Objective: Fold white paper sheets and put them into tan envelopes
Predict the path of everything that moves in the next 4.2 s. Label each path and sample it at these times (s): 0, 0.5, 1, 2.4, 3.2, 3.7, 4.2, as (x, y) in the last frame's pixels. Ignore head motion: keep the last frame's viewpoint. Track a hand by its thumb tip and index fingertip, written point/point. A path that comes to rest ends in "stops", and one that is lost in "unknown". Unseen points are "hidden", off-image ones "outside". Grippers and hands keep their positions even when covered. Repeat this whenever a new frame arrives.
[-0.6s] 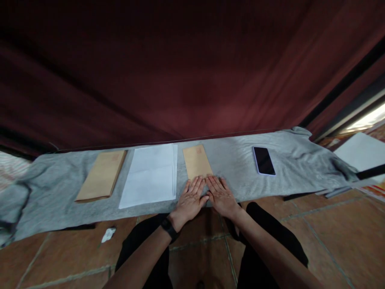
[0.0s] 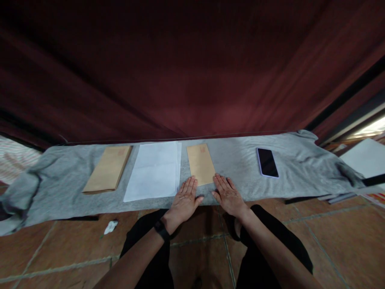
tan envelope: (201, 165) (200, 164) (208, 155) (202, 179) (204, 179) (243, 152) (241, 158)
left hand: (201, 198)/(197, 182) (198, 182)/(189, 168) (198, 165)/(197, 160) (207, 182)/(205, 169) (206, 182)/(200, 170) (195, 167)/(192, 156) (196, 173)/(195, 163)
right hand: (214, 192)/(214, 178) (210, 189)/(213, 175) (224, 171)/(219, 168) (215, 181)/(218, 169) (224, 174)/(224, 176) (245, 169)/(247, 168) (245, 175)/(248, 176)

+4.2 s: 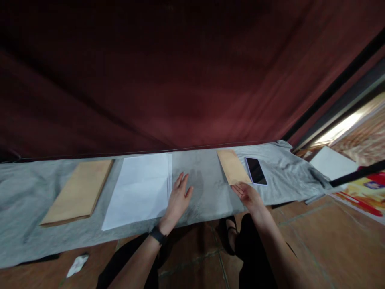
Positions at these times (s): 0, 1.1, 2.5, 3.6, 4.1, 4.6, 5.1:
white paper sheet: (140, 189) (143, 188) (198, 175) (198, 185) stops
left hand: (191, 187)/(188, 176) (119, 199)/(109, 193) (180, 183)/(179, 182) (179, 194)/(180, 184) (191, 192)/(190, 186) (201, 178)/(197, 169) (189, 186)/(186, 174)
right hand: (239, 185)/(241, 186) (169, 203)/(169, 199) (211, 181)/(208, 181) (199, 195)/(196, 184) (197, 197)/(195, 185) (201, 193)/(200, 181) (210, 192)/(213, 179)

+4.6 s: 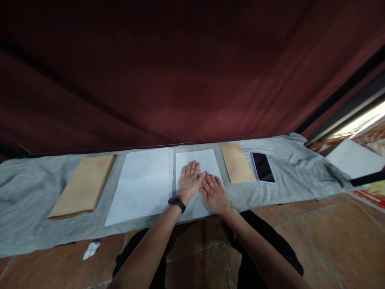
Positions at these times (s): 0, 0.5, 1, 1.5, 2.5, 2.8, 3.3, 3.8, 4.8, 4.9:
white paper sheet: (199, 182) (199, 182) (199, 182) (199, 181) (199, 175) (200, 171) (197, 171) stops
left hand: (202, 174)/(199, 164) (190, 182)/(186, 170) (202, 216)/(202, 197) (184, 211)/(191, 206) (181, 187)/(181, 188) (180, 173)/(175, 181) (181, 176)/(181, 179) (179, 177)/(178, 181) (177, 174)/(174, 174) (177, 175)/(174, 174)
right hand: (202, 190)/(201, 178) (212, 189)/(215, 175) (206, 205)/(203, 190) (221, 215)/(215, 196) (220, 180)/(223, 187) (220, 172)/(221, 180) (217, 169)/(219, 174) (216, 171)/(219, 174) (216, 170)/(219, 169) (215, 170)/(218, 166)

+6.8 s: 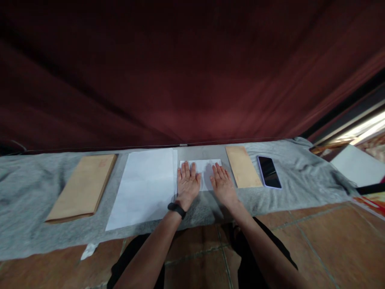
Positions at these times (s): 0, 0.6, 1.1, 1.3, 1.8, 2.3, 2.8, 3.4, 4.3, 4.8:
white paper sheet: (202, 175) (201, 175) (203, 175) (202, 174) (202, 175) (202, 175) (204, 172) (211, 164) (213, 187) (211, 188)
left hand: (198, 175)/(194, 164) (196, 176)/(192, 165) (197, 176)/(193, 163) (204, 177)/(204, 164) (199, 177)/(194, 165) (197, 179)/(190, 168) (198, 177)/(194, 166) (194, 171)/(200, 177) (200, 200)/(215, 201) (195, 198)/(208, 199)
right hand: (212, 178)/(213, 167) (203, 172)/(204, 162) (211, 172)/(214, 162) (206, 175)/(204, 165) (211, 175)/(212, 164) (218, 173)/(223, 164) (218, 170)/(217, 171) (223, 166)/(223, 164) (224, 170)/(222, 165) (203, 189)/(197, 179)

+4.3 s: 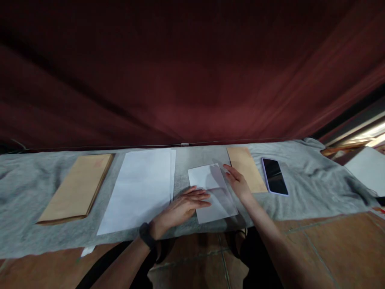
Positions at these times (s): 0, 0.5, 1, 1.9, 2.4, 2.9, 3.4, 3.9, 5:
left hand: (197, 206)/(213, 208) (192, 203)/(206, 205) (213, 188)/(204, 171) (205, 197)/(206, 181) (204, 204)/(199, 186) (212, 226)/(213, 203) (210, 227)/(210, 204) (205, 224)/(209, 208) (194, 207)/(202, 203)
right hand: (224, 173)/(222, 168) (201, 194)/(195, 183) (207, 184)/(204, 172) (208, 202)/(207, 185) (218, 202)/(219, 185) (212, 213)/(208, 194) (222, 218)/(218, 197) (224, 223)/(219, 200) (231, 205)/(220, 198)

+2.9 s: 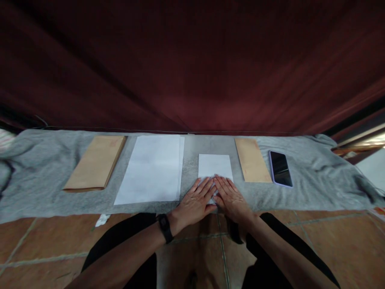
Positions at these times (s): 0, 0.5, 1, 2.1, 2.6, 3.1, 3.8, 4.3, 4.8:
white paper sheet: (216, 179) (216, 179) (216, 178) (216, 175) (216, 171) (216, 168) (215, 167) (216, 167) (218, 175)
left hand: (216, 207)/(217, 187) (214, 208)/(215, 188) (209, 205)/(214, 192) (200, 189)/(207, 186) (202, 182)/(205, 184) (201, 175)/(202, 179) (199, 170)/(198, 174) (200, 171)/(200, 173) (199, 185)/(209, 183)
right hand: (216, 196)/(214, 179) (225, 202)/(223, 183) (227, 206)/(224, 185) (235, 191)/(225, 183) (231, 182)/(224, 179) (230, 175)/(229, 181) (228, 172)/(230, 166) (228, 172)/(227, 169) (232, 186)/(226, 181)

